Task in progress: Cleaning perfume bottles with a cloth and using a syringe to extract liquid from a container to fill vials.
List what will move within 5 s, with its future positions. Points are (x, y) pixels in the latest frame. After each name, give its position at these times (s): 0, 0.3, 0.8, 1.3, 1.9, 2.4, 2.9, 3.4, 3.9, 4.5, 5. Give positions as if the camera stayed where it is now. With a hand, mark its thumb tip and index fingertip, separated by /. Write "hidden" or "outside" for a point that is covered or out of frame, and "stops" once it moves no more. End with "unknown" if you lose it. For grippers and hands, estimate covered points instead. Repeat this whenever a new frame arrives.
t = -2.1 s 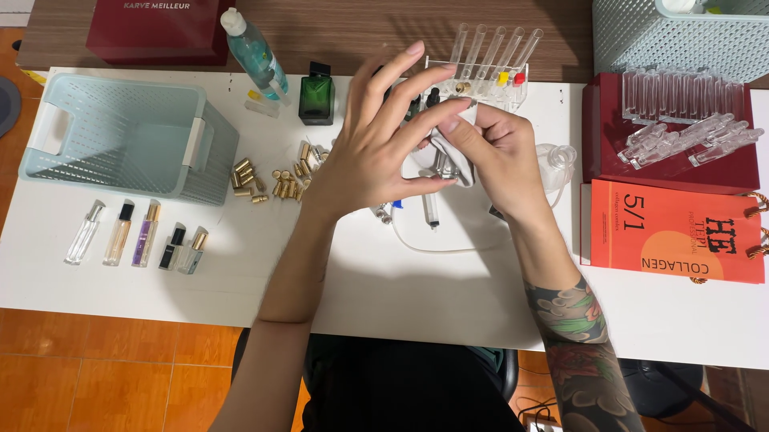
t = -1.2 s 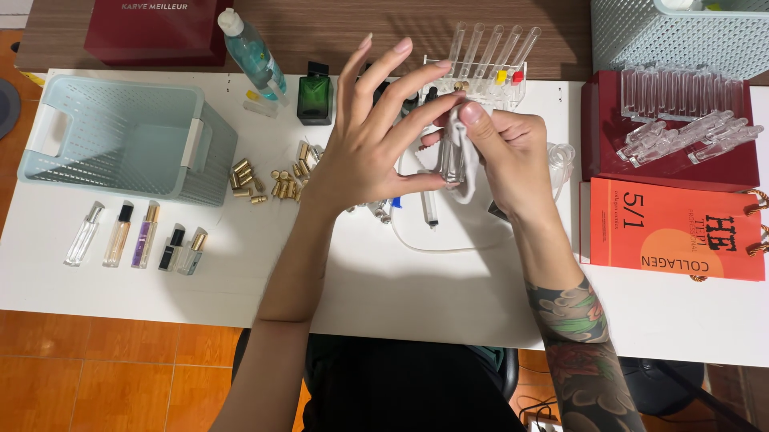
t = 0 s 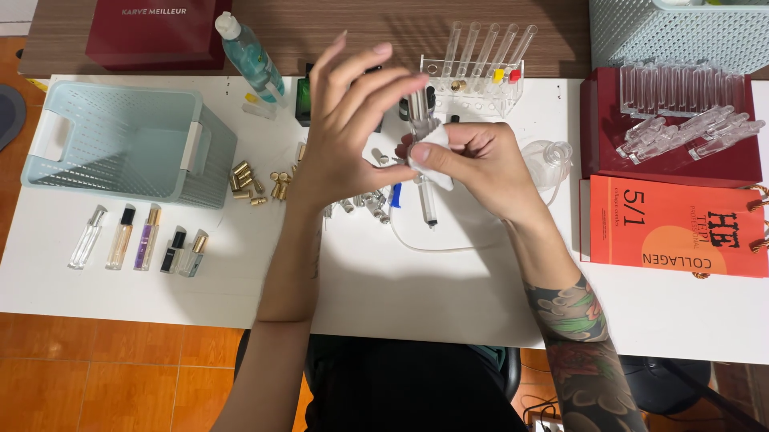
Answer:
clear glass perfume vial: (419, 124) (430, 132) (423, 123) (426, 134) (431, 138) (433, 135) (432, 128) (430, 121) (428, 123) (434, 128) (438, 133)
white cleaning cloth: (435, 158) (439, 150) (432, 165) (428, 173) (432, 181) (437, 164) (434, 164) (428, 167) (423, 170) (416, 167) (417, 176)
left hand: (427, 161)/(421, 82) (435, 172)/(438, 91) (435, 166)/(431, 80) (428, 169)/(436, 96) (423, 166)/(445, 104) (439, 162)/(444, 97) (438, 164)/(441, 97) (432, 155)/(430, 87) (429, 153)/(426, 84) (419, 128)/(434, 96) (451, 165)/(438, 96)
right hand: (421, 151)/(410, 144) (430, 147)/(420, 144) (423, 160)/(412, 155) (421, 157)/(405, 159) (438, 141)/(412, 146) (453, 130)/(421, 129) (438, 138)/(427, 129) (434, 144)/(414, 119) (435, 144)/(432, 144) (437, 142)/(430, 138) (440, 161)/(432, 156)

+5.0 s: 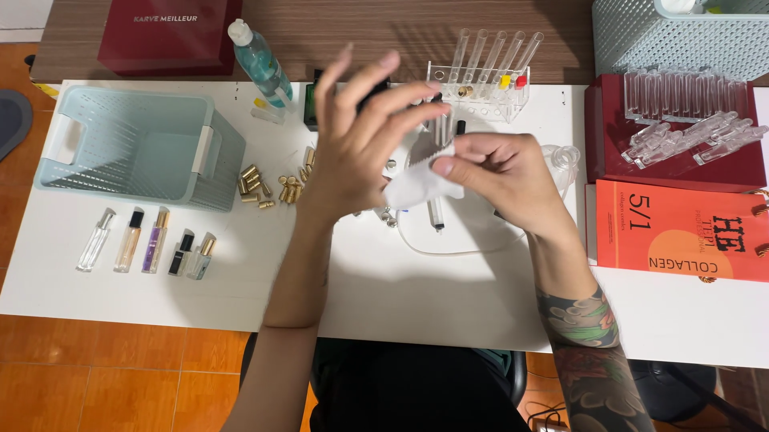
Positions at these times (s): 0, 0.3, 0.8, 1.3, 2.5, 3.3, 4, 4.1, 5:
clear glass perfume vial: (441, 140) (449, 141) (439, 141) (435, 138) (444, 143) (452, 148) hidden hidden (452, 166)
white cleaning cloth: (421, 182) (424, 183) (417, 183) (419, 187) (418, 187) (428, 191) (438, 188) (438, 186) (435, 214)
left hand: (455, 170)/(441, 104) (449, 169)/(447, 112) (448, 166)/(438, 105) (447, 160)/(432, 105) (451, 168)/(441, 104) (436, 154)/(450, 119) (425, 160)/(454, 133) (443, 174)/(458, 129) (432, 169)/(448, 145)
right hand: (444, 167)/(436, 163) (449, 156)/(440, 153) (440, 163)/(433, 166) (439, 173)/(436, 177) (446, 173)/(443, 171) (454, 169)/(454, 168) (468, 148)/(459, 154) (474, 145)/(462, 150) (461, 183)/(459, 195)

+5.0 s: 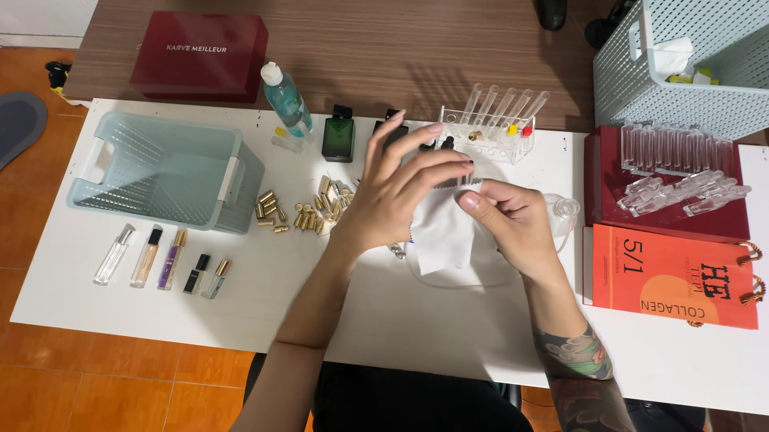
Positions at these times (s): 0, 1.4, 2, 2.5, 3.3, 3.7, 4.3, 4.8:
clear glass perfume vial: (463, 184) (459, 192) (457, 186) (446, 181) (459, 187) (463, 189) (460, 191) (446, 175)
white cleaning cloth: (442, 228) (435, 237) (431, 236) (425, 237) (437, 241) (435, 231) (436, 240) (431, 230)
left hand: (444, 186)/(462, 164) (444, 204)/(459, 174) (444, 197)/(458, 163) (446, 197)/(448, 150) (431, 187)/(461, 165) (441, 199)/(464, 173) (421, 203)/(459, 176) (430, 194)/(447, 154)
right hand: (468, 200)/(466, 212) (457, 211)/(457, 218) (455, 204)/(458, 214) (445, 215)/(441, 207) (454, 211)/(453, 204) (457, 205)/(454, 200) (465, 203)/(453, 201) (454, 203)/(447, 201)

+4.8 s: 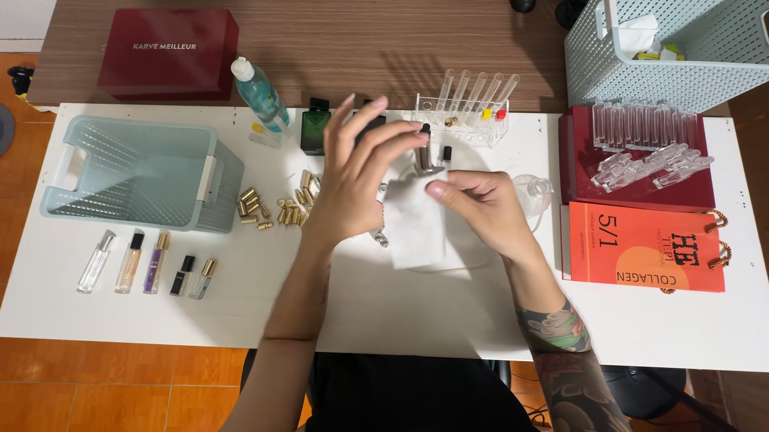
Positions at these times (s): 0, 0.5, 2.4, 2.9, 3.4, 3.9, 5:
clear glass perfume vial: (424, 163) (419, 171) hidden hidden hidden (168, 132) (168, 132)
white cleaning cloth: (415, 220) (414, 227) (403, 271) (422, 257) (448, 248) (537, 261) (559, 218)
plastic syringe: hidden hidden (428, 209) (428, 209) (428, 209) (428, 209) (440, 198)
clear tube with blue clamp: (447, 270) (447, 270) (447, 270) (447, 270) (447, 270) (447, 270) (452, 252)
left hand: (410, 183)/(424, 142) (426, 184)/(416, 143) unknown
right hand: (435, 191)/(429, 190) (423, 203)/(415, 188) (436, 243)/(428, 235) (452, 238)/(444, 232) (469, 245)/(460, 238) (549, 264)/(538, 255) (467, 229)/(447, 203)

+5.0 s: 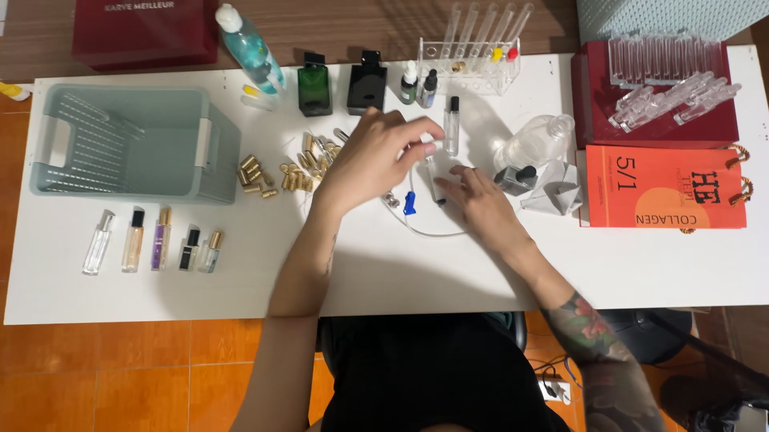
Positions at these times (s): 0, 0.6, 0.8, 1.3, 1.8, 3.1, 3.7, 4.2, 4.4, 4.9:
plastic syringe: (434, 175) (482, 145) (501, 131) (519, 136) (511, 140) (596, 123) (643, 104) (597, 93) (496, 126) (463, 108)
clear tube with blue clamp: (447, 234) (423, 227) (436, 222) (455, 193) (461, 185) (479, 93) (504, 77) (475, 48) (399, 93) (364, 61)
left hand: (432, 147)/(435, 136) (414, 164)/(414, 154) (422, 155)/(435, 138) (441, 130)/(444, 117) (447, 125)/(449, 118) (443, 125)/(448, 110) (451, 134)/(467, 120) (481, 160)/(491, 115) (477, 125)/(504, 99) (436, 103)/(474, 96)
right hand: (463, 206)/(441, 180) (457, 153)/(464, 130) (486, 137)/(485, 110) (505, 145)/(514, 117) (498, 150)/(506, 123) (580, 122)/(590, 104) (636, 105)/(642, 96) (601, 99)/(603, 70) (506, 141)/(530, 88) (478, 145)/(491, 145)

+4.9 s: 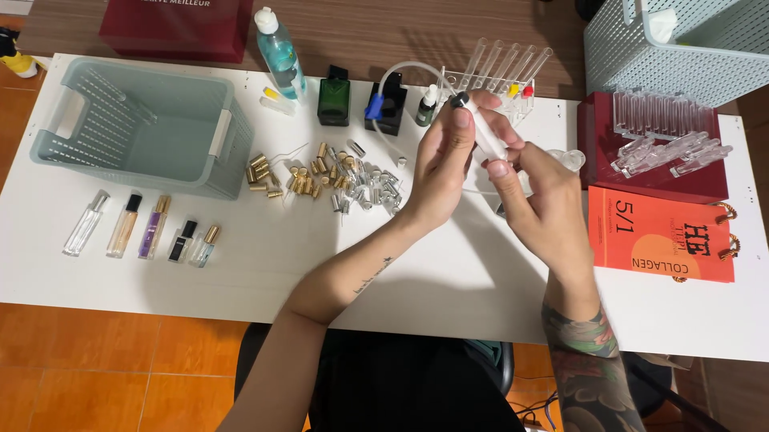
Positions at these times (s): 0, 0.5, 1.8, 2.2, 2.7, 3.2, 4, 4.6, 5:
plastic syringe: (481, 128) (461, 134) (459, 142) (488, 128) (552, 140) (636, 144) (589, 139) (590, 141) (586, 151)
clear tube with blue clamp: (396, 68) (398, 55) (409, 44) (406, 45) (437, 99) (485, 184) (475, 222) (466, 219) (460, 218)
left hand: (462, 115)/(496, 116) (433, 95)/(465, 113) (437, 80)/(463, 103) (455, 81)/(492, 91) (492, 111)/(532, 111) (527, 165)/(538, 139) (510, 159)/(514, 157) (512, 157)/(516, 163) (510, 163)/(514, 177)
right hand: (493, 165)/(504, 168) (468, 170)/(476, 177) (468, 211)/(477, 217) (513, 202)/(520, 210) (563, 157)/(581, 113) (738, 151)/(682, 152) (732, 128)/(635, 155) (711, 112)/(640, 158) (713, 127)/(635, 165)

